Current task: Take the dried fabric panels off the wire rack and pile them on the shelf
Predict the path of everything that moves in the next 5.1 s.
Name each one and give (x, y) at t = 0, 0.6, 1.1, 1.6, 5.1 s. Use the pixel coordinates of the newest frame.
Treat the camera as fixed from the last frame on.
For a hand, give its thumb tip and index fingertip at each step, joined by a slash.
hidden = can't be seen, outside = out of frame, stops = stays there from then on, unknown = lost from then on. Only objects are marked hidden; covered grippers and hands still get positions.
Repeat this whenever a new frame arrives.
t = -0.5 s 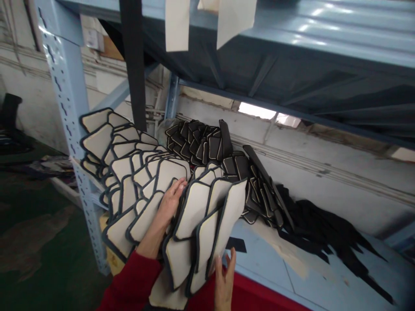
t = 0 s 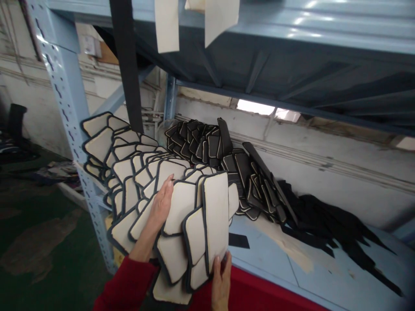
stack of black-edged cream panels: (198, 229) (195, 238) (192, 247) hidden hidden
left hand: (171, 181)/(173, 175) (146, 194)/(146, 186) (28, 261)/(50, 233) unknown

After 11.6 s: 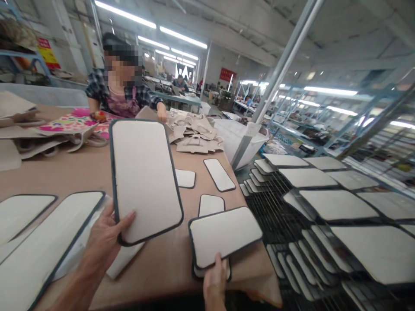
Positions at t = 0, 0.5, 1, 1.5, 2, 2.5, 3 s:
black-edged cream panel: (145, 180) (184, 203) (187, 206) (202, 223) (206, 227) stops
black-edged cream panel: (226, 235) (217, 232) (217, 237) (227, 236) stops
black-edged cream panel: (298, 205) (298, 205) (298, 205) (298, 205) (298, 205) (298, 203) (263, 198)
left hand: (139, 214)/(130, 197) (177, 222)/(168, 208) (179, 222)/(172, 210) unknown
right hand: (221, 250)/(220, 252) (197, 250)/(197, 258) (194, 246)/(186, 255) (218, 243)/(219, 228) (296, 238)/(294, 237) (298, 206)/(293, 205) (267, 223)/(264, 225)

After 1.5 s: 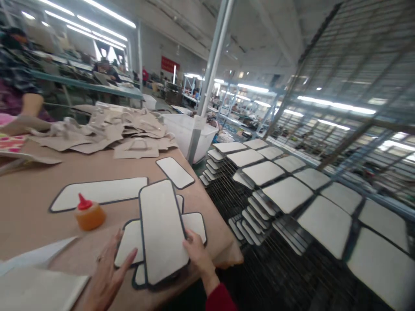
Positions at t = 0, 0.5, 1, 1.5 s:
black-edged cream panel: (243, 180) (243, 180) (243, 179) (216, 184)
right hand: (182, 241)/(181, 227) (244, 207)/(243, 206) (243, 181)/(241, 182) (222, 204)/(221, 207)

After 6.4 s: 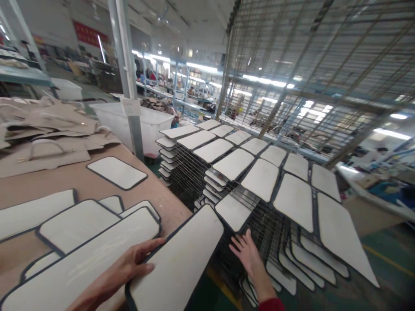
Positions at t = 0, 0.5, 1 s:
black-edged cream panel: (178, 263) (63, 301) outside
black-edged cream panel: (235, 209) (192, 223) (131, 243)
left hand: (156, 265)/(167, 242) outside unknown

